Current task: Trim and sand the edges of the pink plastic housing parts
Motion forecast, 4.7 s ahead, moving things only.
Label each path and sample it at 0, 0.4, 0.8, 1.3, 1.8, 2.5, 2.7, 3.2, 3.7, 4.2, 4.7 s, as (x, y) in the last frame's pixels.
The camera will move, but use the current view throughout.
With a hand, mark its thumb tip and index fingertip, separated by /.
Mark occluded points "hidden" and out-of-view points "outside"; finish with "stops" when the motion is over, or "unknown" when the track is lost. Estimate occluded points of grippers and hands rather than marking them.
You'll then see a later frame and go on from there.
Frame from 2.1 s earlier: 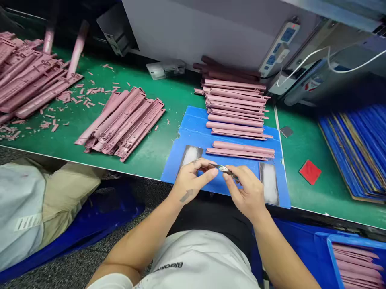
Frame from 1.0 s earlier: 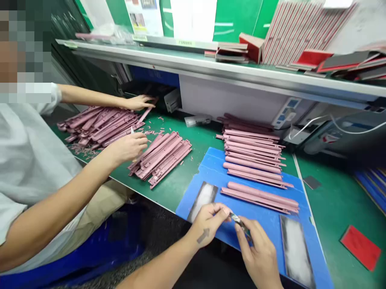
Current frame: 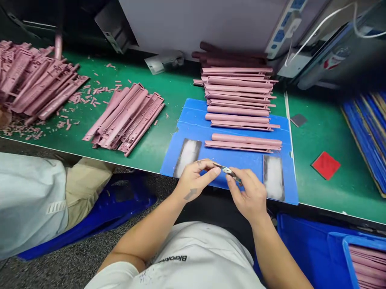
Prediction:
small trimming knife: (228, 171) (227, 171) (228, 172) (240, 168) (285, 178) (253, 163) (259, 157) (244, 153) (233, 150) (231, 160) (213, 217)
pink plastic housing half: (242, 146) (242, 146) (242, 146) (242, 146) (250, 150) (215, 170) (188, 167) (187, 163) (194, 160) (176, 149) (171, 176)
pink plastic housing half: (242, 149) (242, 149) (242, 149) (242, 149) (251, 153) (248, 194) (253, 195) (231, 177) (220, 166) (220, 158) (223, 159)
left hand: (220, 170)/(219, 173) (221, 170)/(220, 172) (220, 167)/(222, 171) (222, 165)/(224, 163) (232, 156)/(232, 150) (213, 173)/(211, 176) (195, 166)/(198, 172) (195, 171)/(194, 171) (201, 169)/(199, 166) (192, 157)/(186, 159) (179, 182)/(177, 192)
right hand: (229, 177)/(228, 170) (230, 177)/(228, 170) (232, 176)/(229, 170) (241, 174)/(239, 167) (273, 172)/(275, 182) (243, 160)/(243, 177) (243, 158)/(237, 170) (227, 151)/(230, 161) (219, 149)/(227, 159) (220, 160)/(221, 166) (200, 217)/(199, 221)

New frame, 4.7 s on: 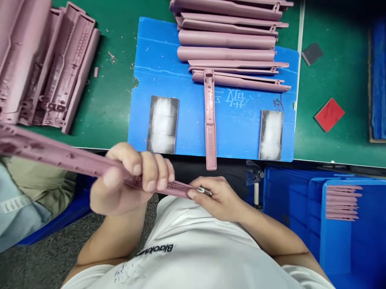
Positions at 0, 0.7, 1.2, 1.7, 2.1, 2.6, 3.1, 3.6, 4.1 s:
small trimming knife: (203, 191) (216, 177) (222, 168) (227, 154) (231, 157) (223, 160) (195, 163) (172, 152) (169, 146)
pink plastic housing half: (96, 165) (121, 145) (110, 196) (103, 201) (111, 176) (105, 191) hidden hidden hidden
left hand: (125, 171)/(138, 180) (188, 177)/(187, 167) (196, 188)/(182, 169) (191, 169)/(181, 156) (184, 165)/(175, 146) (190, 171)/(180, 157) (32, 147)/(107, 161) outside/(114, 148) (28, 92)/(107, 138)
right hand: (188, 195)/(188, 197) (199, 182)/(203, 194) (226, 173)/(219, 168) (225, 161)/(222, 150) (217, 168)/(225, 154) (216, 165)/(217, 157) (188, 166)/(190, 160) (171, 154)/(176, 148) (173, 146)/(179, 149)

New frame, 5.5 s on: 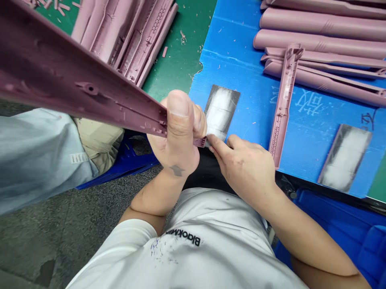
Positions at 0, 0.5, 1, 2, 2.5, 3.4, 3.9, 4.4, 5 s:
small trimming knife: (207, 140) (208, 140) (209, 141) (209, 142) (209, 142) (275, 165) (302, 177) (292, 169) outside
pink plastic housing half: (103, 92) (106, 85) (112, 81) (110, 75) (106, 77) (114, 80) (177, 67) (193, 84) outside
pink plastic housing half: (284, 105) (284, 105) (284, 105) (284, 105) (284, 105) (284, 105) (284, 105) (284, 105) (283, 115)
right hand: (219, 148)/(210, 137) (220, 146)/(212, 136) (220, 146)/(215, 138) (217, 144)/(216, 138) (215, 144)/(215, 140) (250, 166)/(243, 159) (276, 175)/(267, 169) (275, 170)/(273, 173) outside

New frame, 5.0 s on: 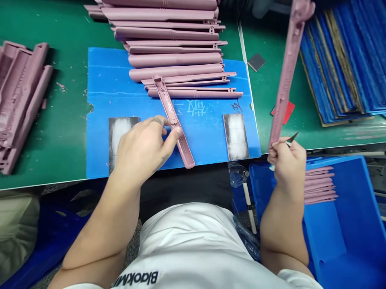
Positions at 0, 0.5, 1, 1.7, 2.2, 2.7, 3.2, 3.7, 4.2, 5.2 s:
small trimming knife: (289, 142) (287, 143) (209, 157) (176, 160) (173, 156) (173, 153) (174, 152) (190, 153) (188, 157) (276, 128)
pink plastic housing half: (288, 72) (259, 107) stops
pink plastic housing half: (174, 122) (159, 105) (106, 122) (30, 127) (39, 123) (41, 110) (38, 109) outside outside (154, 162)
left hand: (182, 131)/(172, 129) (168, 127)/(159, 120) (136, 116)/(144, 143) (133, 123)/(140, 153) (134, 116)/(141, 151) (128, 112)/(141, 148) (126, 112)/(138, 149) unknown
right hand: (271, 145)/(274, 146) (277, 141)/(277, 139) (208, 162)/(203, 153) (177, 162)/(180, 162) (178, 158)/(182, 162) (178, 155)/(182, 156) (178, 154)/(181, 153) (172, 157)/(178, 161) (175, 166)/(179, 162) (258, 128)/(269, 126)

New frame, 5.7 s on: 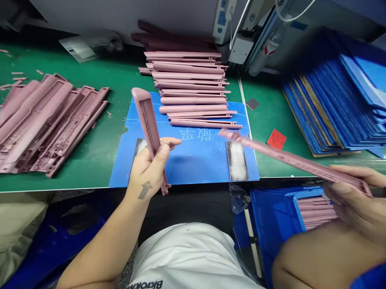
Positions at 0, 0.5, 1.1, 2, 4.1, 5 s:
small trimming knife: (254, 156) (229, 156) (210, 177) (215, 183) (217, 151) (218, 144)
pink plastic housing half: (296, 161) (196, 141) (179, 131) (176, 136) (270, 133) (270, 133)
pink plastic housing half: (152, 140) (191, 157) (173, 138) (172, 137) (273, 133) (273, 133)
pink plastic housing half: (205, 124) (205, 124) (205, 124) (205, 124) hidden (176, 162)
pink plastic housing half: (206, 120) (206, 120) (206, 120) (206, 120) (219, 167) (211, 164)
left hand: (168, 143)/(175, 146) (206, 146)/(199, 152) (166, 118)/(180, 128) (162, 116)/(181, 126) unknown
right hand: (326, 173)/(328, 163) (204, 159)/(209, 150) (197, 175)/(203, 181) (196, 183)/(197, 173) (209, 153)/(216, 161) (211, 146)/(213, 146)

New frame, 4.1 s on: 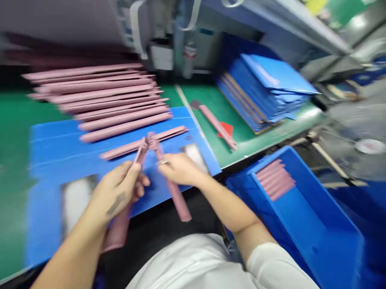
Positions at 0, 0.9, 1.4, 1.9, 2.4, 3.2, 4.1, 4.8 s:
small trimming knife: (165, 163) (166, 154) (142, 208) (141, 213) (136, 215) (136, 206) (136, 206) (193, 197)
pink plastic housing half: hidden (109, 197) (65, 188) outside hidden outside outside (36, 191)
pink plastic housing half: (170, 178) (162, 178) (135, 175) (135, 175) (135, 175) (135, 175) (135, 175) (157, 178)
right hand: (156, 167)/(166, 173) (158, 160)/(163, 158) (120, 221)/(129, 222) (137, 218)/(142, 211) (135, 218)/(144, 208) (137, 208)/(148, 201) (136, 209)/(147, 202) (180, 200)/(189, 205)

